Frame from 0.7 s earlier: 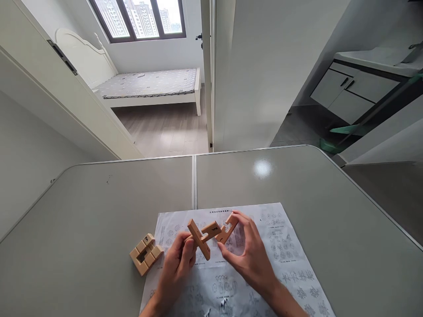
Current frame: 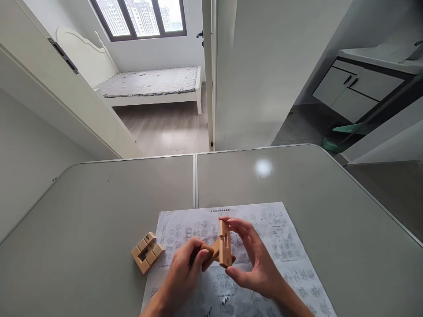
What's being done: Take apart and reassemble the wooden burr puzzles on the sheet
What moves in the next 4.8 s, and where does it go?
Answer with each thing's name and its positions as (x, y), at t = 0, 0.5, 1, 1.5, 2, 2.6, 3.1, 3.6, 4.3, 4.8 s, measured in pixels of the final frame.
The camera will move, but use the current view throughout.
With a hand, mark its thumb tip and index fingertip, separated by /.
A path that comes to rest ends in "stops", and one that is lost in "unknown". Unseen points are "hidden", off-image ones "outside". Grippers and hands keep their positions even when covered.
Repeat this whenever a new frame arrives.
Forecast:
crossed wooden burr puzzle pieces: (211, 252) (211, 253) (212, 252) (212, 252) (209, 254) (209, 250) (208, 246) (217, 247) (218, 248) (224, 236)
notched wooden puzzle piece: (225, 243) (224, 245) (224, 245) (225, 247) (223, 247) (218, 250) (215, 249) (211, 256) (213, 258) (221, 242)
left hand: (205, 247)/(205, 261) (204, 246)/(205, 259) (205, 247)/(204, 258) (204, 249)/(205, 260) (203, 248)/(206, 260) (203, 247)/(210, 252) (206, 261)/(211, 236) (207, 264)/(212, 237) (202, 244)/(205, 249) (198, 240)/(201, 230)
right hand: (226, 268)/(229, 224) (227, 267)/(226, 225) (227, 267)/(225, 226) (230, 269)/(224, 226) (227, 273)/(222, 226) (217, 278)/(218, 228) (214, 271)/(217, 229) (209, 279)/(212, 234) (212, 281)/(212, 235) (222, 257)/(226, 223)

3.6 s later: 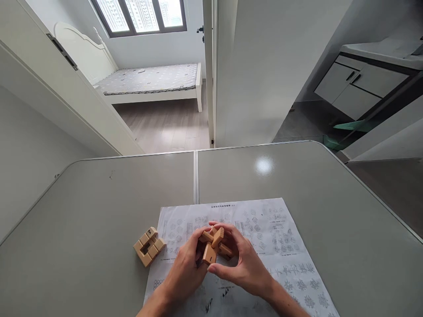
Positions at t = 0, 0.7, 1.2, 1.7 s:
crossed wooden burr puzzle pieces: (217, 241) (218, 242) (224, 231) (267, 201)
notched wooden puzzle piece: (211, 249) (213, 251) (221, 236) (268, 202)
left hand: (208, 257)/(213, 231) (202, 238)/(206, 243) (198, 234)/(201, 225) (202, 237)/(205, 231)
right hand: (210, 271)/(212, 229) (212, 273)/(213, 229) (222, 250)/(226, 218) (259, 205)/(274, 193)

